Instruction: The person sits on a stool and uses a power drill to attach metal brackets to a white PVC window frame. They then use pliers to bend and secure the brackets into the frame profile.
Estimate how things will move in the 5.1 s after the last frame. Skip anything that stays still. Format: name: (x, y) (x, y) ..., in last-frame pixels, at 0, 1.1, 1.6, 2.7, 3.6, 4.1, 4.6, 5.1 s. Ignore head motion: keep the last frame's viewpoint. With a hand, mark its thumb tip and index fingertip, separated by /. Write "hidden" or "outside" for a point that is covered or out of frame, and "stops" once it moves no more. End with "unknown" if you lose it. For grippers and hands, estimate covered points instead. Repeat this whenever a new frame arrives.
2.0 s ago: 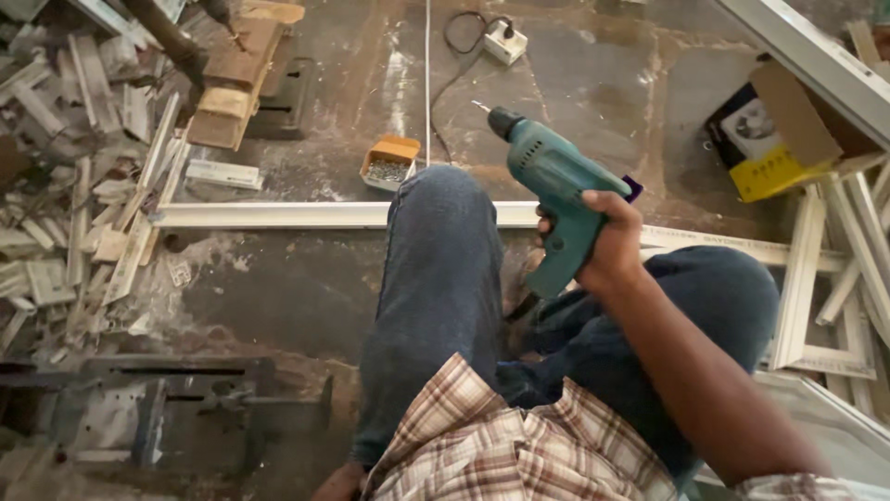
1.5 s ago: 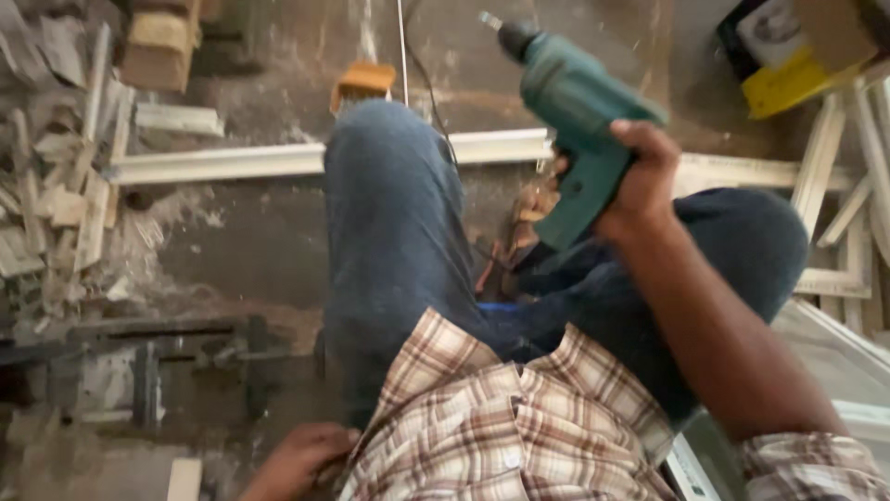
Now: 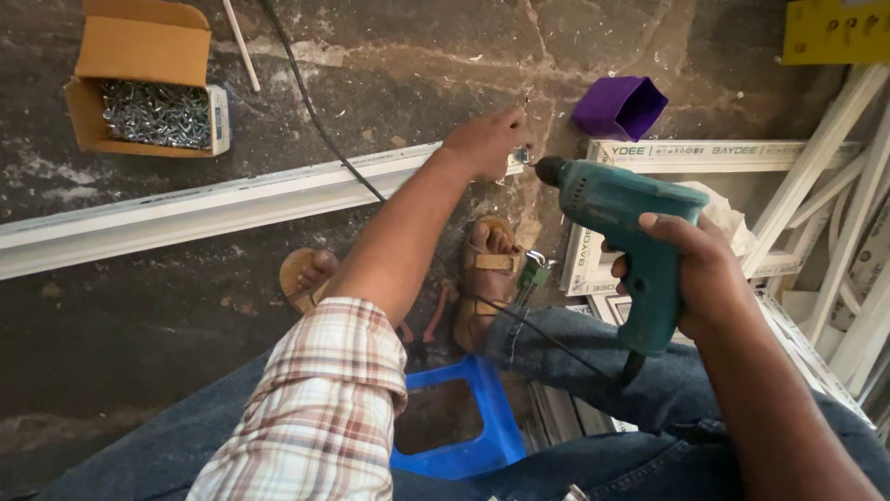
teal power drill: (633, 230) (612, 220) (600, 215) (605, 187) (611, 187) (607, 194) (596, 209) (630, 246)
long white PVC profile: (257, 203) (266, 197) (272, 189) (266, 177) (260, 193) (257, 202) (254, 212) (254, 219)
left hand: (498, 157)/(530, 146) (503, 156)/(534, 150) (506, 147)/(540, 136) (534, 136)/(545, 115) (538, 147)/(557, 139) (531, 149)/(556, 139) (557, 150)/(557, 133) (535, 157)/(552, 147)
right hand: (650, 220)/(631, 206) (620, 219)/(622, 200) (584, 225)/(604, 193) (598, 214)/(618, 165) (613, 225)/(625, 168) (610, 231)/(622, 170) (610, 249)/(612, 180) (631, 275)/(643, 225)

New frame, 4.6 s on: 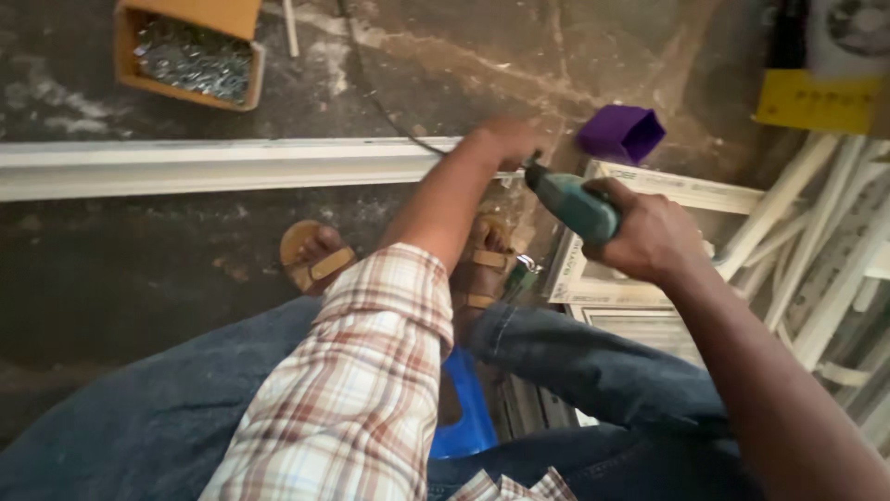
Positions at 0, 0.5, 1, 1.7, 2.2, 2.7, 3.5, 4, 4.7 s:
teal power drill: (577, 206) (603, 241) (668, 256) (671, 263) (672, 262) (647, 248) (621, 243) (610, 235) (606, 231)
left hand: (543, 156)/(545, 142) (523, 161)/(538, 153) (495, 165)/(526, 159) (501, 123)/(516, 100) (524, 99)/(523, 94) (530, 115)/(531, 129) (545, 164)/(545, 161) stops
right hand: (586, 243)/(594, 183) (602, 265)/(615, 226) (699, 275)/(669, 241) (692, 268)/(669, 246) (688, 266)/(669, 236) (667, 255)/(644, 229) (617, 245)/(617, 237) (607, 239)/(610, 229) (602, 238)/(615, 221)

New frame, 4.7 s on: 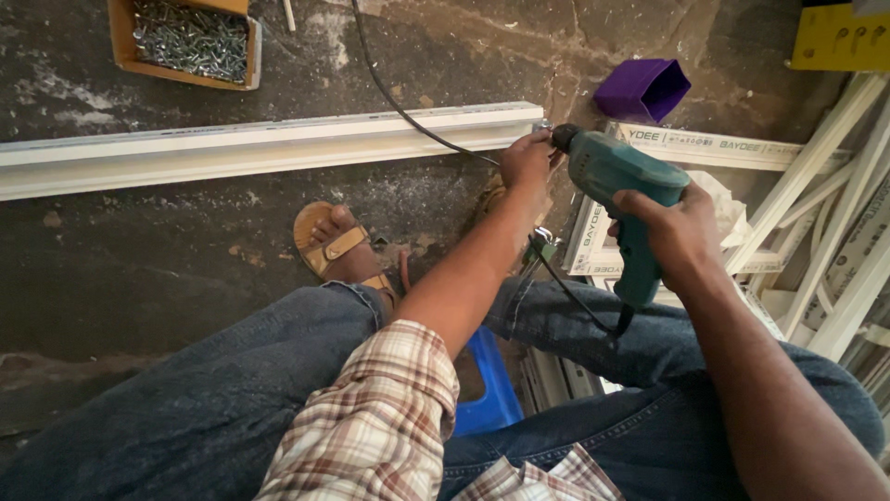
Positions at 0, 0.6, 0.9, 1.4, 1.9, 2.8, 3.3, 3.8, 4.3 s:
teal power drill: (626, 192) (623, 190) (621, 189) (626, 180) (631, 174) (629, 170) (629, 167) (620, 158) (619, 157)
long white PVC profile: (271, 146) (271, 146) (271, 146) (275, 144) (281, 144) (295, 144) (289, 143) (280, 139) (276, 139)
left hand: (553, 130)/(555, 118) (551, 138)/(558, 129) (552, 143)/(558, 132) (530, 133)/(560, 115) (532, 139)/(561, 123) (532, 146)/(559, 124) (534, 145)/(560, 122) (530, 133)/(557, 121) (532, 128)/(559, 117)
right hand: (622, 200)/(636, 182) (616, 202)/(636, 183) (614, 200)/(634, 182) (621, 186)/(623, 178) (627, 175)/(630, 164) (619, 180)/(630, 156) (617, 175)/(630, 148) (610, 173)/(628, 133) (611, 183)/(628, 132)

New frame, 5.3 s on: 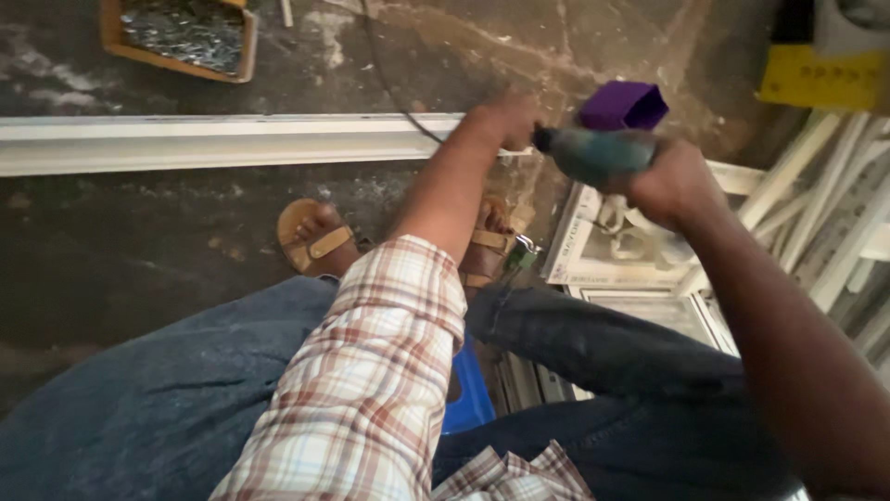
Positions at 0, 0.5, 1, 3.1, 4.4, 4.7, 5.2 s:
teal power drill: (601, 154) (595, 170) (600, 185) outside (470, 9) stops
long white PVC profile: (264, 141) (205, 137) (155, 216) (155, 216) (155, 216) (155, 216) (249, 147)
left hand: (531, 139)/(547, 133) (485, 149)/(502, 117) (492, 202)/(491, 105) (512, 394)/(458, 345) (460, 331)/(421, 291) (316, 320)/(297, 268) (286, 192)/(261, 106)
right hand: (596, 187)/(603, 145) (581, 201)/(587, 168) (555, 206)/(577, 184) outside (507, 147)/(512, 126) (623, 145)/(616, 127) (519, 169)/(522, 154)

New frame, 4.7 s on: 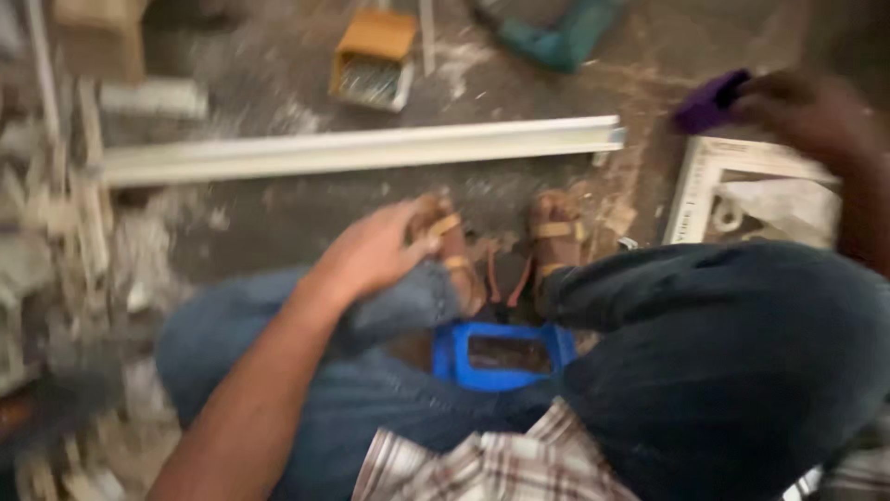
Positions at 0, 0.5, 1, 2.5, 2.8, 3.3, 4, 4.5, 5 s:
long white PVC profile: (364, 150) (404, 147) (424, 146) (415, 158) (415, 157) (415, 156) (463, 146) (474, 151) (473, 154)
left hand: (432, 244)/(423, 211) (425, 187)/(415, 125) (434, 168)/(437, 114) (437, 159)/(444, 155) (435, 158)/(442, 154) (438, 152)/(449, 149) (454, 167)/(467, 132) (472, 200)/(483, 157) (468, 205)/(473, 154)
right hand: (723, 105)/(719, 97) (625, 163)/(630, 154) (635, 177)/(636, 170) (644, 128)/(638, 123) (643, 123)/(639, 102) (630, 103)/(618, 81) (624, 157)/(631, 147) stops

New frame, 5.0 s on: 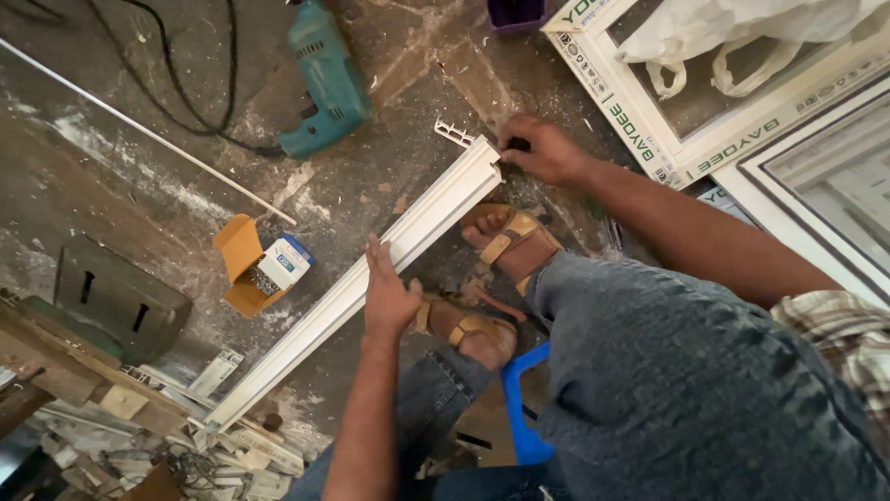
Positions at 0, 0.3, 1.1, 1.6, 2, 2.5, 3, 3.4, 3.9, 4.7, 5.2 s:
long white PVC profile: (362, 281) (362, 279) (362, 277) (361, 276) (359, 286) (350, 294) stops
left hand: (418, 278)/(382, 236) (418, 279)/(381, 237) (417, 280)/(382, 239) (415, 277)/(382, 238) (410, 273)/(382, 239) (410, 266)/(397, 230) (415, 268)/(390, 233) (281, 278)/(265, 270) (300, 253)/(286, 246) (291, 273)/(295, 263) (260, 155)/(282, 167)
right hand: (475, 156)/(473, 141) (475, 156)/(472, 139) (475, 160)/(469, 140) (475, 148)/(466, 127) (463, 125)/(452, 107) (420, 143)/(400, 119) (432, 125)/(428, 97) (475, 111)/(477, 98) (473, 128)/(469, 116) (485, 121)/(484, 115) (503, 125)/(502, 111)

